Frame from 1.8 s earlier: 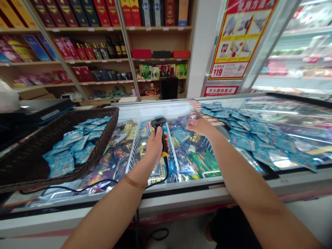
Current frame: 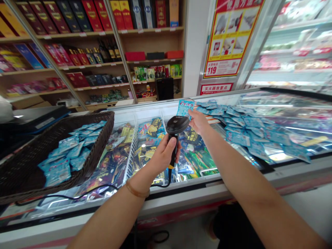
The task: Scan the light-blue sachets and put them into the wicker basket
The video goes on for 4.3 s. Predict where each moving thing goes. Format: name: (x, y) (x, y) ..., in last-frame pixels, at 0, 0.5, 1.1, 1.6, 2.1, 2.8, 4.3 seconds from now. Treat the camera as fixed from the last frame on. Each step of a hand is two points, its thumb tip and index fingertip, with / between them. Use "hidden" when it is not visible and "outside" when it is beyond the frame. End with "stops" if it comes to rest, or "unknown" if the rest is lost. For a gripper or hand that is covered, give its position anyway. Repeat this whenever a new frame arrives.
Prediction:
black and yellow barcode scanner: (175, 135) (169, 135) (79, 139) (111, 133) (153, 126) (153, 131) (171, 135)
light-blue sachet: (186, 109) (181, 115) (85, 125) (77, 131) hidden hidden hidden
left hand: (178, 137)/(177, 144) (172, 132)/(172, 140) (69, 130)/(84, 137) (106, 124)/(115, 132) (154, 123)/(156, 131) (153, 125)/(155, 134) (176, 136)/(174, 142)
right hand: (184, 108)/(187, 111) (182, 114)/(183, 114) (102, 120)/(103, 120) (135, 118)/(136, 116) unknown

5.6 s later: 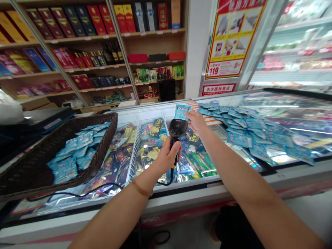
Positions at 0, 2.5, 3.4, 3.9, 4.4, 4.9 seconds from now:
black and yellow barcode scanner: (176, 138) (152, 134) (153, 134) (158, 136) (168, 137) (173, 138)
light-blue sachet: hidden hidden (169, 129) (174, 127) (186, 117) (184, 114)
left hand: (181, 141)/(179, 146) (154, 129)/(154, 137) (156, 129)/(156, 136) (163, 132)/(162, 139) (172, 137)/(172, 143) (177, 140)/(176, 146)

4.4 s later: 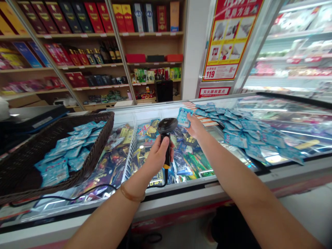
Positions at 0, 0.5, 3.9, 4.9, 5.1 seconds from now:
black and yellow barcode scanner: (167, 136) (171, 138) (154, 136) (165, 134) (167, 135)
left hand: (171, 136)/(170, 143) (176, 139)/(174, 146) (157, 130)/(157, 139) (169, 134)/(167, 140) (173, 136)/(169, 142)
right hand: (184, 112)/(183, 114) (182, 111)/(183, 114) (183, 131)/(188, 129) (183, 118)/(184, 118) (180, 117)/(182, 117)

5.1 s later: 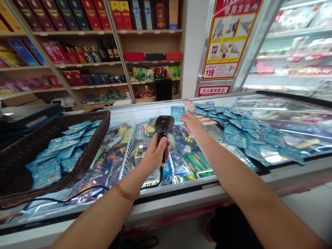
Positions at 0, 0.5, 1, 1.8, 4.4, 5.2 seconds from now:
black and yellow barcode scanner: (163, 134) (169, 136) (170, 136) (135, 130) (149, 135) (167, 137)
light-blue sachet: (178, 115) (179, 110) (177, 109) (160, 118) hidden hidden
light-blue sachet: hidden hidden hidden hidden (179, 130) (177, 113)
left hand: (169, 136)/(166, 142) (173, 140)/(171, 145) (173, 141)/(172, 147) (135, 122)/(139, 132) (152, 130)/(154, 138) (171, 141)/(169, 146)
right hand: (178, 116)/(180, 116) (178, 109)/(179, 111) (178, 110)/(179, 110) (160, 116)/(163, 115) (180, 136)/(182, 125) (179, 112)/(177, 115)

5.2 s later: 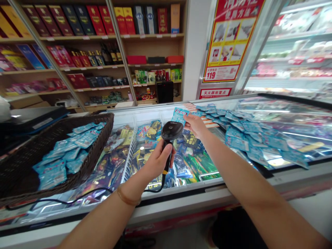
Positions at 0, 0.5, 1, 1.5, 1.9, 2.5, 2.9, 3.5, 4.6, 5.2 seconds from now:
black and yellow barcode scanner: (170, 140) (171, 141) (171, 141) (102, 140) (94, 145) (147, 135) (146, 137) (159, 142) (162, 141) (164, 142)
light-blue sachet: (180, 116) (181, 114) (181, 115) (114, 122) (63, 142) hidden hidden hidden hidden hidden
light-blue sachet: hidden hidden hidden (195, 116) (195, 116) (195, 116) (195, 115) (173, 131) (171, 116) (172, 116)
left hand: (174, 144)/(172, 149) (173, 144)/(172, 150) (175, 145)/(173, 150) (99, 131)/(110, 140) (90, 136)/(102, 144) (147, 127)/(150, 136) (147, 132)/(149, 140) (164, 139)/(162, 146) (168, 144)/(165, 150) (169, 145)/(167, 151)
right hand: (181, 115)/(179, 118) (181, 111)/(180, 115) (181, 112)/(180, 116) (126, 116)/(129, 117) unknown

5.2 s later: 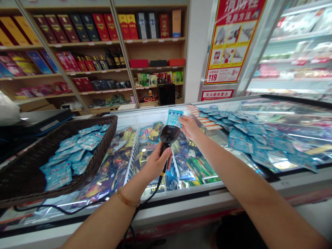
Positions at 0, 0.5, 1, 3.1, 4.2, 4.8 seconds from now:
black and yellow barcode scanner: (167, 144) (127, 133) (44, 150) (154, 136) (164, 136) (181, 141)
light-blue sachet: (175, 118) (162, 127) (83, 128) hidden hidden hidden
light-blue sachet: hidden hidden hidden (192, 132) hidden (190, 115)
left hand: (172, 146)/(170, 152) (126, 127)/(131, 136) (20, 142)/(45, 144) (154, 128)/(157, 138) (166, 132)/(168, 141) (184, 142)/(182, 150)
right hand: (174, 116)/(175, 118) (163, 123)/(164, 124) (99, 125)/(101, 121) (198, 137)/(189, 130) unknown

